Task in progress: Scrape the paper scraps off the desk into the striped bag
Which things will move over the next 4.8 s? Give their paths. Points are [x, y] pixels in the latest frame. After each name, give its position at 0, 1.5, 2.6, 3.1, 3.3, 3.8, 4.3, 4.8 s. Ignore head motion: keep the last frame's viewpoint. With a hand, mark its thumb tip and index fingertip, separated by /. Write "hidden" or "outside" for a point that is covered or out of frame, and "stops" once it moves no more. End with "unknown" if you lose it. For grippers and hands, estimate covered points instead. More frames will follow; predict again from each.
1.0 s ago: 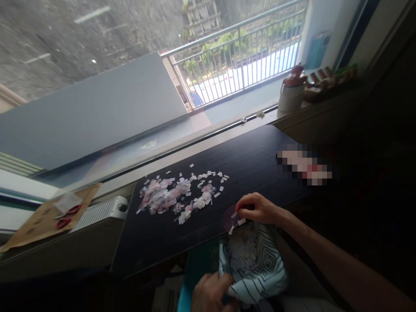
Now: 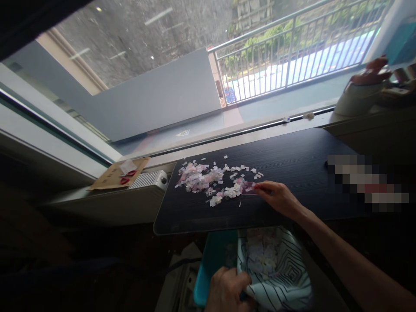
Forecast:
translucent pink protractor: [251, 188] [247, 195] [251, 198] [247, 199] [244, 199] [243, 205] [246, 205] [247, 196]
striped bag: [274, 268] [281, 271] [285, 271] [286, 273] [288, 273] [284, 270] [280, 258] [281, 263]
left hand: [246, 299]/[249, 295] [253, 298]/[254, 297] [259, 302]/[256, 297] [262, 303]/[257, 297] [263, 304]/[257, 298] [262, 305]/[255, 296] [265, 307]/[255, 292] [262, 311]/[255, 299]
right hand: [256, 188]/[252, 188] [255, 194]/[252, 194] [258, 199]/[256, 199] [254, 201]/[251, 201] [252, 201]/[248, 200] [251, 206]/[248, 207] [255, 206]/[251, 206] [256, 199]/[253, 198]

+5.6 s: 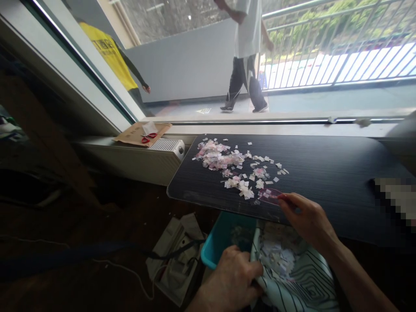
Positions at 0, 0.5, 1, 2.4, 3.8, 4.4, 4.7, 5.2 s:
translucent pink protractor: [270, 196] [257, 210] [260, 213] [273, 190] [285, 195] [271, 187] [264, 190] [261, 191]
striped bag: [292, 270] [294, 273] [295, 274] [278, 263] [281, 265] [284, 266] [282, 265] [290, 269]
left hand: [263, 292]/[255, 281] [264, 289]/[255, 279] [263, 289]/[256, 278] [251, 281]/[246, 277] [249, 279]/[248, 280] [252, 285]/[249, 279] [252, 283]/[248, 277] [259, 284]/[253, 275]
right hand: [281, 202]/[277, 201] [270, 210]/[265, 210] [272, 213]/[268, 213] [283, 193]/[279, 192] [299, 199]/[293, 198] [281, 190]/[276, 189] [272, 191]/[268, 191] [270, 193]/[267, 193]

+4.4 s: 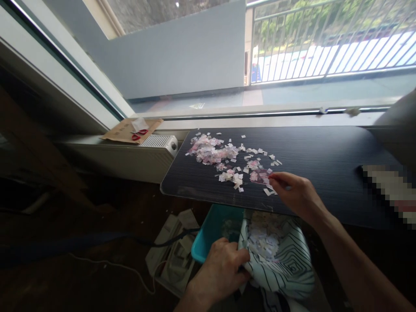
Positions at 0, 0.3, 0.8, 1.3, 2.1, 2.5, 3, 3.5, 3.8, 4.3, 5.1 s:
translucent pink protractor: [263, 178] [257, 182] [254, 182] [255, 185] [250, 199] [286, 177] [294, 176] [300, 182] [310, 185] [308, 184] [303, 177]
striped bag: [277, 253] [276, 252] [283, 255] [285, 255] [284, 255] [267, 249] [268, 251] [270, 252] stops
left hand: [247, 273]/[244, 267] [247, 271]/[243, 266] [254, 271]/[247, 264] [256, 271]/[249, 264] [254, 270]/[247, 265] [237, 265]/[238, 267] stops
right hand: [273, 181]/[269, 180] [264, 182]/[261, 182] [263, 184]/[260, 184] [263, 187]/[260, 188] [262, 194]/[259, 194] [296, 181]/[291, 181] [303, 180]/[297, 180] [312, 186]/[306, 186] [322, 189]/[316, 189] [321, 188]/[315, 188] [316, 180]/[312, 177]

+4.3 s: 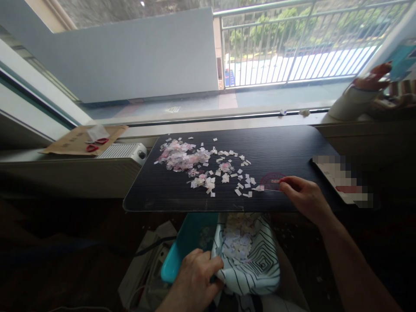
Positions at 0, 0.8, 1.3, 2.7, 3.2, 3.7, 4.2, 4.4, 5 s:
translucent pink protractor: [272, 181] [268, 175] [277, 173] [277, 173] [276, 173] [272, 180] [257, 188] [257, 195] [258, 177]
right hand: [283, 183]/[279, 184] [278, 177]/[276, 174] [264, 186]/[262, 184] [259, 180]/[258, 180] [273, 175]/[277, 163] [279, 181]/[270, 168] [265, 190]/[261, 186] [265, 196]/[261, 193] [267, 182]/[262, 178]

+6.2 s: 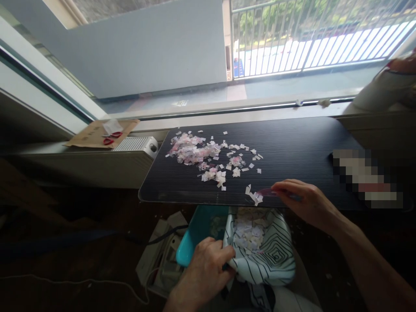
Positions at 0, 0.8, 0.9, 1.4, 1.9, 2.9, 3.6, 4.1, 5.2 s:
translucent pink protractor: [266, 192] [264, 200] [261, 191] [267, 207] [266, 208] [258, 206] [264, 202] [282, 183] [285, 186]
left hand: [225, 264]/[230, 266] [227, 266]/[229, 263] [225, 265]/[228, 261] [227, 261]/[231, 258] [225, 261]/[230, 257] [233, 263]/[234, 262] [230, 260]/[235, 260] [231, 260]/[235, 260] [231, 262]/[232, 263]
right hand: [279, 194]/[272, 192] [277, 201]/[268, 198] [272, 195]/[263, 191] [278, 209]/[265, 206] [276, 210]/[264, 205] [270, 213]/[258, 209] [279, 211]/[265, 208] [279, 185]/[272, 178] [260, 197]/[258, 197]

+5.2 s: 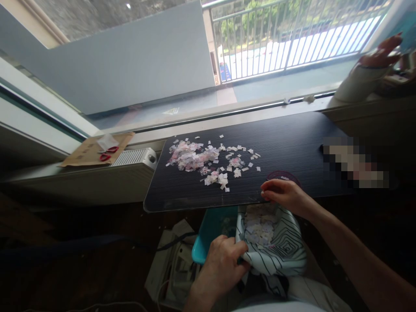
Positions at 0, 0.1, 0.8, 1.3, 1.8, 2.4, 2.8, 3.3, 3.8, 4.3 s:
translucent pink protractor: [283, 179] [283, 179] [283, 179] [283, 179] [283, 179] [280, 178] [277, 177] [261, 163] [251, 176] [249, 176]
striped bag: [270, 240] [271, 240] [272, 241] [274, 244] [277, 245] [275, 241] [272, 239] stops
right hand: [263, 193]/[261, 193] [264, 201]/[261, 202] [261, 200]/[263, 207] [274, 214]/[276, 223] [271, 214]/[267, 220] [286, 184]/[286, 172] [285, 180]/[279, 168] [268, 165]/[261, 164] [259, 172]/[252, 173] [260, 176]/[252, 177]

